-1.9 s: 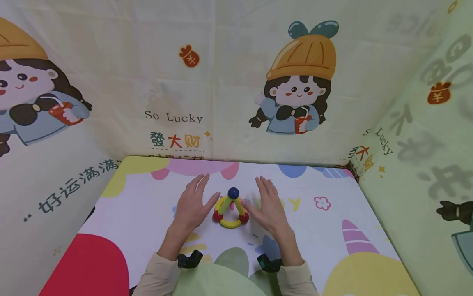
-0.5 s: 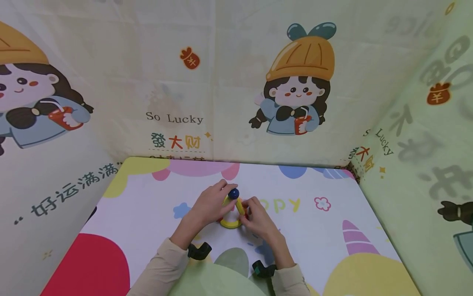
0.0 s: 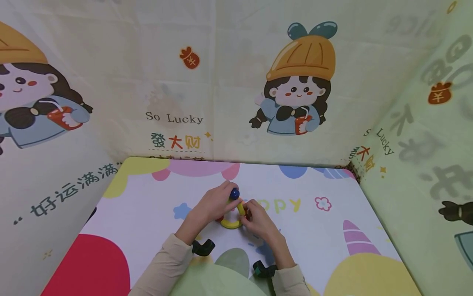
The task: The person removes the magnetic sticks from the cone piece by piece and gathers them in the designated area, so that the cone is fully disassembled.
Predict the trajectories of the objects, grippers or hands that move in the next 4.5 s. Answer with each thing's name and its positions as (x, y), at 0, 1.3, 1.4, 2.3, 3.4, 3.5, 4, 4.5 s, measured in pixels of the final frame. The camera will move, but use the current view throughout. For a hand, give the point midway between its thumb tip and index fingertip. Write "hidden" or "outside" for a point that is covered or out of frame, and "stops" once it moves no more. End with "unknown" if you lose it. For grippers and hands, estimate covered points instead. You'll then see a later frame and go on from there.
dark blue magnetic ball: (234, 194) (233, 192) (233, 191) (219, 187) (201, 199) (201, 200) (201, 203) (200, 205)
left hand: (238, 198) (236, 194) (236, 194) (227, 186) (203, 200) (202, 201) (202, 205) (202, 205)

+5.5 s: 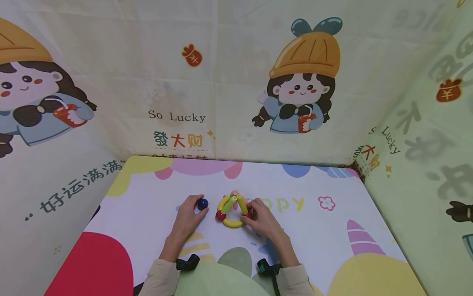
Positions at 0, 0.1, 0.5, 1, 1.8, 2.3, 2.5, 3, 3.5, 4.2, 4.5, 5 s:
straight yellow magnetic stick: (242, 205) (242, 205) (242, 205) (242, 204) (242, 202) (242, 202) (242, 201) (241, 201) (242, 201) (245, 201) (252, 204) (259, 212)
straight light green magnetic stick: (228, 206) (228, 206) (228, 206) (228, 206) (229, 205) (229, 203) (229, 202) (228, 202) (226, 205) (221, 207) (213, 211) (206, 219)
straight pink magnetic stick: (235, 194) (235, 194) (235, 194) (235, 194) (235, 194) (235, 194) (235, 194) (234, 198) (234, 202) (232, 211) stops
left hand: (205, 204) (205, 204) (205, 203) (205, 197) (227, 201) (232, 201) (233, 200) (232, 204) (231, 206) (226, 212) (217, 215) (206, 223)
right hand: (242, 217) (242, 217) (242, 214) (242, 206) (238, 203) (237, 200) (236, 199) (236, 202) (238, 203) (241, 204) (247, 206) (259, 214)

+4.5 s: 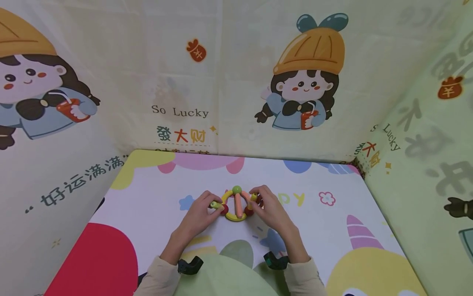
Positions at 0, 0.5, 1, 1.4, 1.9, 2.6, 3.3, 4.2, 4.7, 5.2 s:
straight yellow magnetic stick: (254, 199) (261, 206) (263, 214) (262, 215) (261, 215) (258, 214) (258, 213) (259, 214) stops
straight light green magnetic stick: (217, 206) (210, 213) (207, 218) (207, 220) (208, 219) (203, 223) stops
left hand: (221, 209) (210, 216) (206, 221) (206, 222) (211, 219) (233, 213) (246, 214) stops
right hand: (250, 201) (261, 208) (263, 216) (261, 219) (258, 217) (251, 216) (252, 216) (253, 217) (255, 213) (258, 216)

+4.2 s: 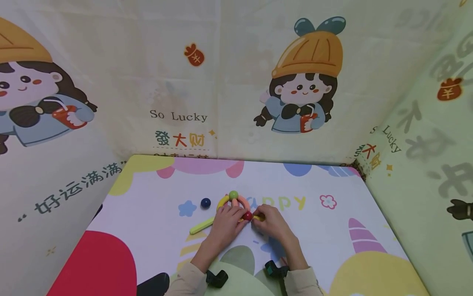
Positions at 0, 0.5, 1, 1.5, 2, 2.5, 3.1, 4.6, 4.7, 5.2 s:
straight yellow magnetic stick: (259, 218) (261, 216) (261, 217) (260, 217) (262, 200) (268, 189) (271, 184) (276, 185) stops
left hand: (248, 218) (248, 218) (248, 218) (248, 219) (248, 219) (248, 219) (248, 219) (248, 219) (247, 219) (239, 213)
right hand: (253, 221) (254, 217) (258, 220) (259, 220) (263, 201) (268, 190) (272, 184) (260, 191) (258, 193) (248, 200)

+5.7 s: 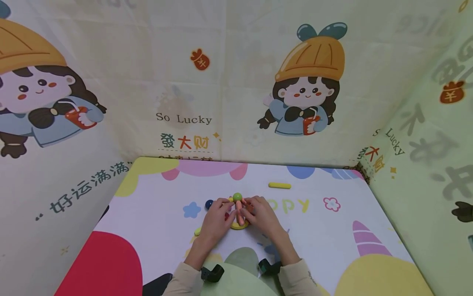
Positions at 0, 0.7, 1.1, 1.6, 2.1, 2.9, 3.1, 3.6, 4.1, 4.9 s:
straight light green magnetic stick: (198, 233) (198, 233) (221, 244) (242, 255) (253, 255) stops
straight pink magnetic stick: (240, 213) (239, 210) (240, 207) (238, 209) (237, 211) hidden hidden hidden (263, 199) (267, 202)
right hand: (242, 208) (238, 212) (239, 210) (237, 214) (235, 217) (233, 216) (233, 215) (245, 204) (259, 202) (265, 205)

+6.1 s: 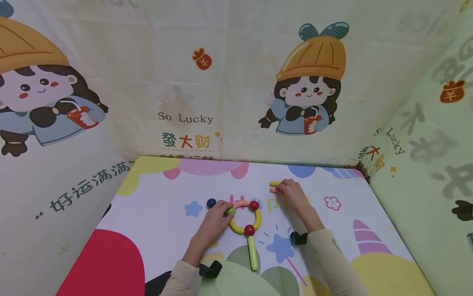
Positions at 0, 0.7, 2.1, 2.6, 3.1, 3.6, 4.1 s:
straight light green magnetic stick: (253, 253) (253, 253) (253, 252) (258, 238) (262, 227) (260, 222) (254, 222)
ring of curved magnetic sticks and balls: (245, 217) (245, 217) (246, 217) (245, 217) (241, 220) (235, 226) (234, 229)
left hand: (233, 212) (233, 213) (235, 213) (233, 217) (231, 231) (230, 238) (242, 222)
right hand: (277, 192) (277, 193) (250, 248) (256, 243) (261, 231) (253, 226) (248, 225)

